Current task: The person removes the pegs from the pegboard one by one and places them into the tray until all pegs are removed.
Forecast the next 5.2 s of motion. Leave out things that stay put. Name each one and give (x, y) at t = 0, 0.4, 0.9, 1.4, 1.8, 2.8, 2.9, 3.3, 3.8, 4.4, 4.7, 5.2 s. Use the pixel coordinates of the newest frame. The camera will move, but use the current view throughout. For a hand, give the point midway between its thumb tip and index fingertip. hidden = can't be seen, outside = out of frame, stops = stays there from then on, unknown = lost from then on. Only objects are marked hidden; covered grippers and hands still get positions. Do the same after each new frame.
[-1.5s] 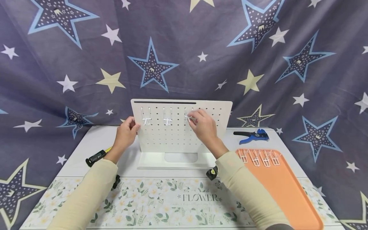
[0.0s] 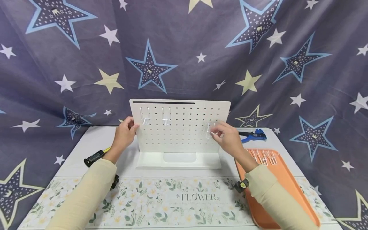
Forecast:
white wire peg hook: (210, 131) (226, 141) (242, 159) (247, 173) stops
right hand: (207, 132) (223, 143) (238, 158) (243, 170) (242, 172) (243, 169) (244, 166) (238, 151) (219, 141) (194, 132) (182, 127) (168, 122)

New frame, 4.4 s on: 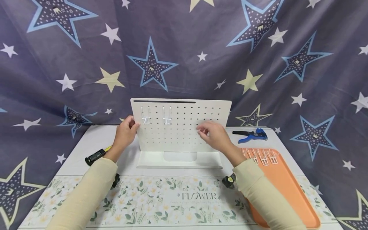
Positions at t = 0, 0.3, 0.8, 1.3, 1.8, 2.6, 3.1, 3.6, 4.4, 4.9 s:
white wire peg hook: (167, 117) (167, 117) (167, 117) (166, 117) (166, 117) (166, 116) (170, 120) (181, 122) (204, 128) (226, 133)
right hand: (195, 131) (183, 127) (169, 121) (165, 119) (165, 118) (164, 118) (166, 119) (179, 123) (201, 130) (223, 134)

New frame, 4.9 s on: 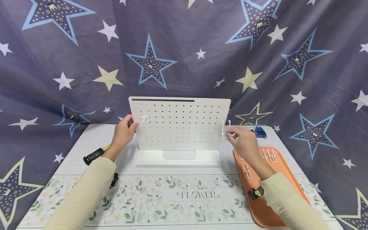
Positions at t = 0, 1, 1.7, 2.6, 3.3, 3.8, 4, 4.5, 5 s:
white wire peg hook: (225, 132) (255, 157) (259, 176) stops
right hand: (222, 133) (254, 157) (254, 174) (255, 175) (261, 156) (244, 145) (238, 141) (219, 134) (197, 130)

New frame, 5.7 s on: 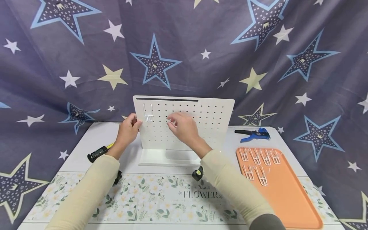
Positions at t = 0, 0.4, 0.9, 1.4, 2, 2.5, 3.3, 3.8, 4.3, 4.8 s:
white wire peg hook: (148, 114) (148, 114) (147, 115) (147, 115) (147, 114) (149, 116) (176, 126) (196, 130) (219, 131) (248, 137)
right hand: (165, 120) (152, 118) (147, 116) (146, 115) (145, 116) (147, 117) (174, 128) (192, 132) (216, 133) (245, 139)

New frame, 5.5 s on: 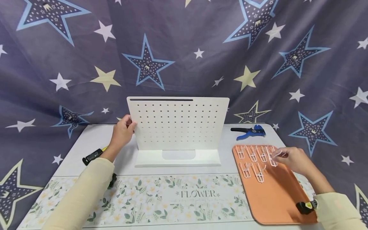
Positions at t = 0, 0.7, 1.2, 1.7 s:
white wire peg hook: (273, 158) (270, 173) stops
right hand: (267, 158) (266, 172) (265, 172) (273, 157)

